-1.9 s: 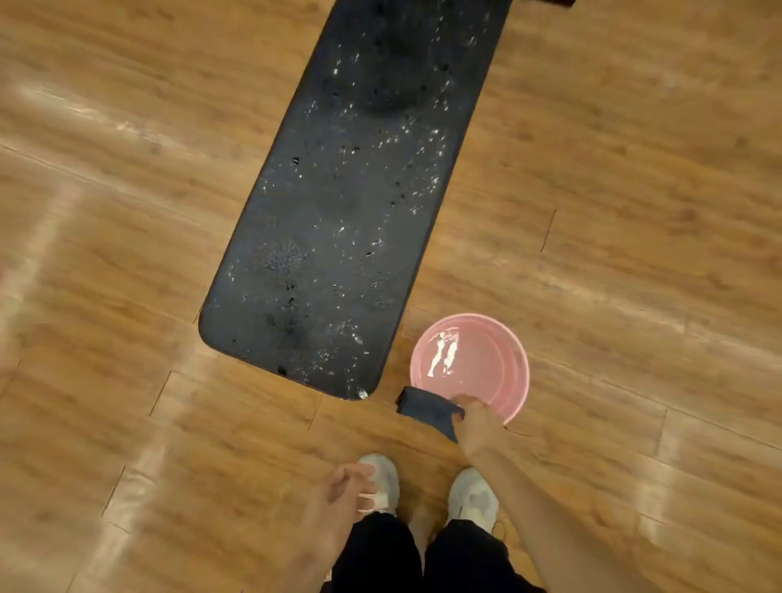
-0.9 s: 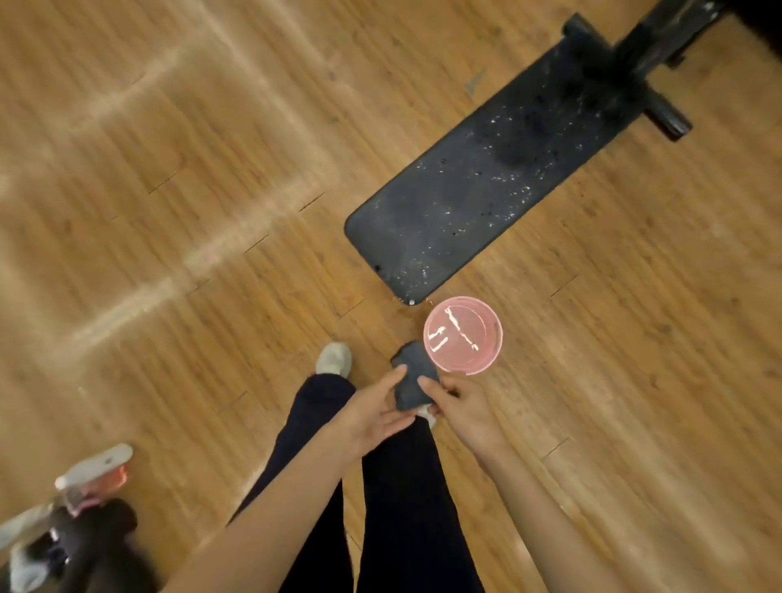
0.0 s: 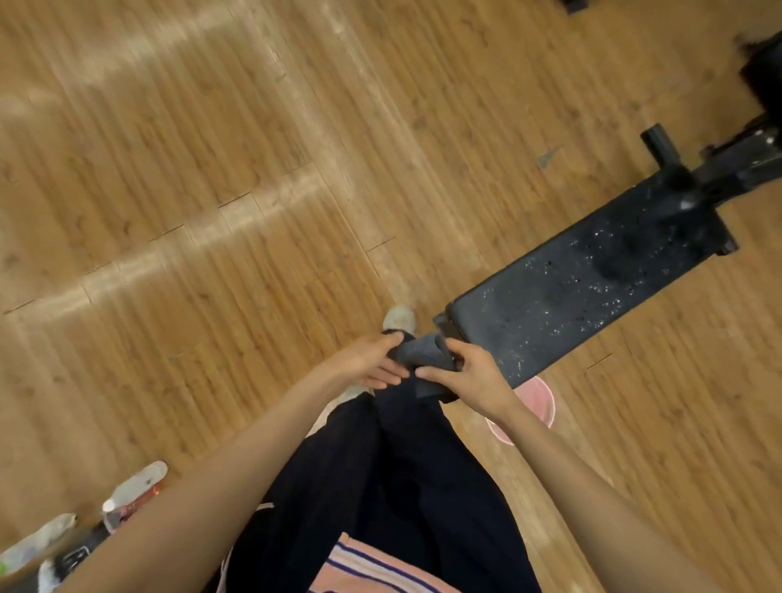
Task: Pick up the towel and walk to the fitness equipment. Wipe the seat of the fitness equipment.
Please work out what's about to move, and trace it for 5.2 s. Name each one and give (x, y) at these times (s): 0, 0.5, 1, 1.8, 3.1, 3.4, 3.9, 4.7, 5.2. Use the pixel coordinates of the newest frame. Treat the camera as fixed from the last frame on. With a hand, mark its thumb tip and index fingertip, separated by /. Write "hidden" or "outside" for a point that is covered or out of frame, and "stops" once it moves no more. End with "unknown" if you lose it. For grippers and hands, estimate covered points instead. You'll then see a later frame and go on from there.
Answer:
small dark gray towel: (424, 359) (475, 192) (469, 32) outside outside outside outside outside outside
left hand: (401, 327)/(402, 342) (250, 231)/(252, 247) (282, 25)/(285, 41) outside outside outside outside outside outside
right hand: (416, 371)/(422, 356) (466, 165)/(475, 185) (463, 2)/(472, 32) outside outside outside outside outside outside

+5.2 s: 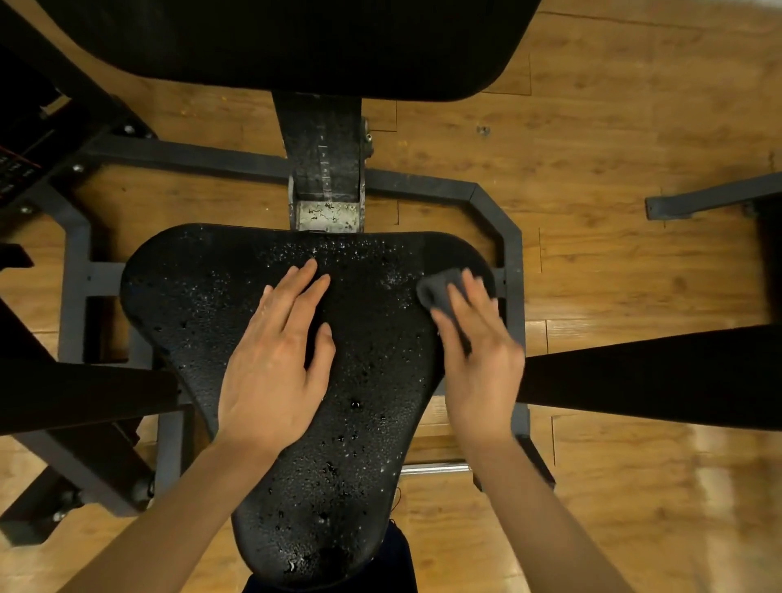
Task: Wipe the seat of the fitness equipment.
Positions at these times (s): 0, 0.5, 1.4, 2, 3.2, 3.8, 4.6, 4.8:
small dark gray towel: (442, 292) (414, 254) (365, 229) (327, 258) (263, 227) (243, 339) (169, 253) (195, 244)
left hand: (325, 321)/(320, 275) (322, 321)/(319, 275) (320, 323)/(319, 274) (256, 362)/(244, 309) (251, 363)/(236, 309) (248, 415)/(187, 370) (242, 441)/(174, 399) (242, 441)/(170, 399)
right hand: (437, 316)/(449, 285) (413, 270)/(421, 238) (365, 244)/(372, 209) (330, 285)/(333, 245) (262, 240)/(268, 206) (260, 366)/(244, 324) (186, 268)/(172, 232) (198, 258)/(193, 222)

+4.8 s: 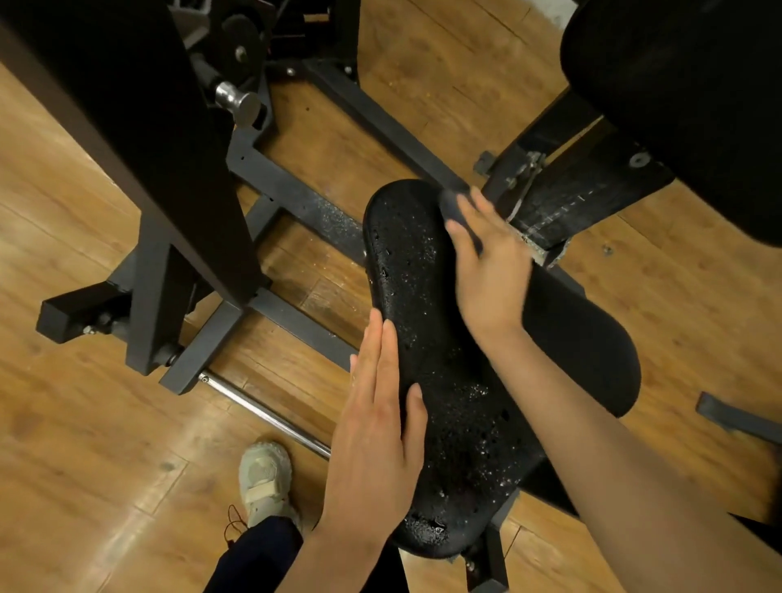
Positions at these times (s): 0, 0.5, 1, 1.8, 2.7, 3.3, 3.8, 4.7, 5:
small dark gray towel: (453, 208) (412, 195) (364, 202) (368, 316) (400, 396) (483, 329) (495, 384) (556, 413) (484, 433)
left hand: (421, 386)/(392, 316) (423, 389)/(391, 317) (419, 383)/(388, 317) (391, 439)/(365, 375) (386, 482)/(365, 411) (415, 462)/(409, 391) (415, 464)/(411, 394) (435, 433)/(463, 379) (406, 412)/(428, 361)
right hand: (452, 220)/(462, 190) (410, 203)/(412, 177) (366, 208)/(365, 182) (380, 332)/(370, 296) (415, 414)/(420, 370) (483, 350)/(501, 317) (490, 408)/(519, 375) (546, 433)/(574, 412) (488, 453)/(504, 419)

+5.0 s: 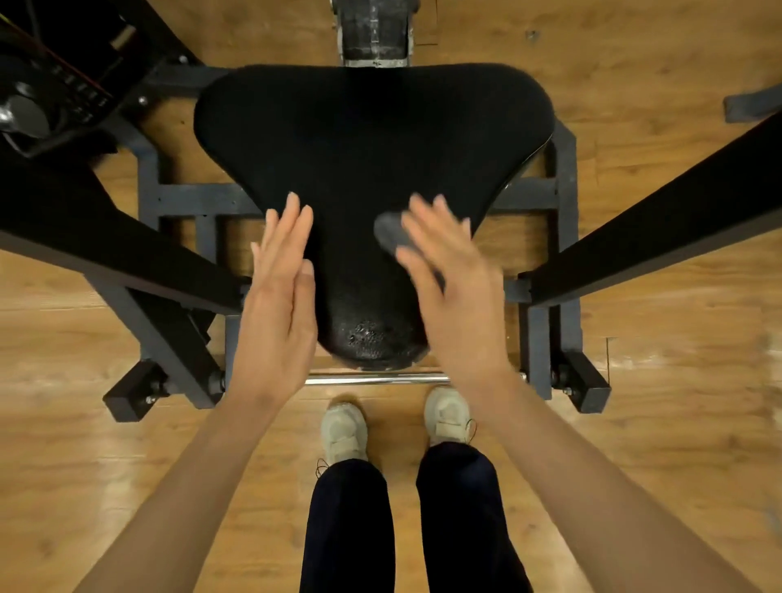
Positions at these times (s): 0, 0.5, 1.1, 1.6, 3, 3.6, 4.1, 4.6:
small dark gray towel: (395, 234) (320, 326) (414, 311) (496, 277) (557, 143) (479, 297) (467, 344) (450, 378)
left hand: (308, 258)/(304, 207) (289, 264)/(296, 219) (324, 272)/(298, 210) (453, 203)/(460, 135) (488, 179)/(504, 129) (464, 263)/(489, 207) (433, 288)/(450, 234) (431, 288)/(446, 234)
right hand: (405, 246)/(409, 211) (354, 347)/(326, 306) (402, 323)/(435, 287) (497, 269)/(519, 243) (552, 145)/(567, 136) (462, 301)/(490, 269) (448, 343)/(482, 307) (434, 380)/(474, 353)

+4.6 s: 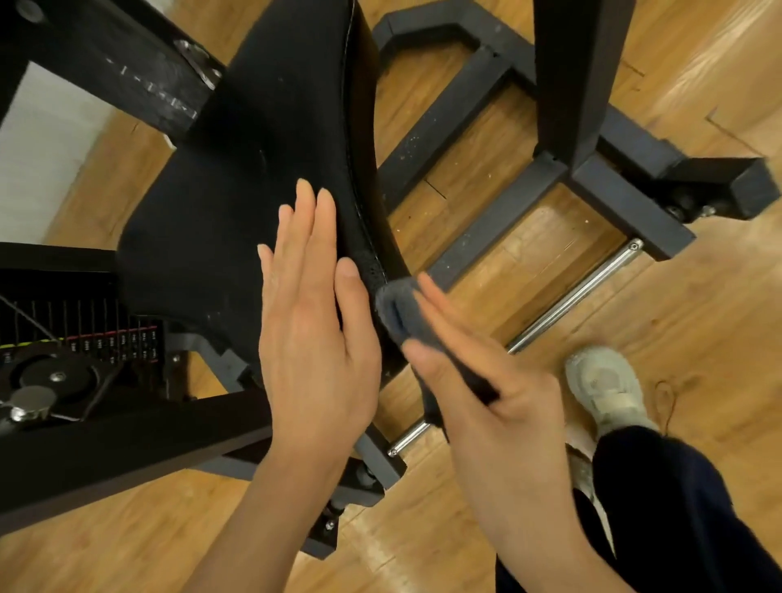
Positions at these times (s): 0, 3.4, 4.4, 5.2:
small dark gray towel: (422, 333) hidden (215, 348) (233, 344)

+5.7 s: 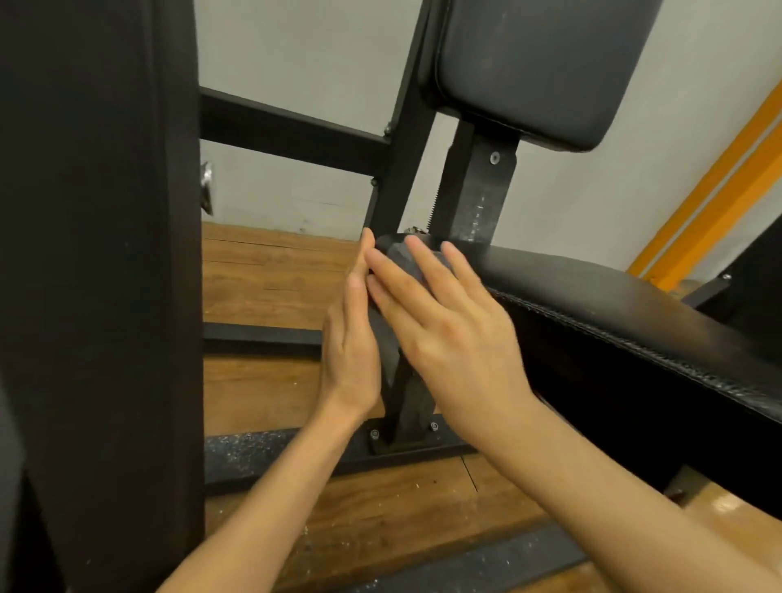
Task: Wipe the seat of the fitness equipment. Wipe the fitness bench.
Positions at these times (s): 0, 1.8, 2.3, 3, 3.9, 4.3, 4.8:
small dark gray towel: (397, 287) (677, 433) outside hidden hidden hidden hidden
left hand: (358, 275)/(368, 236) (505, 281)/(502, 223) outside unknown
right hand: (422, 299)/(398, 264) (763, 471)/(663, 453) outside unknown

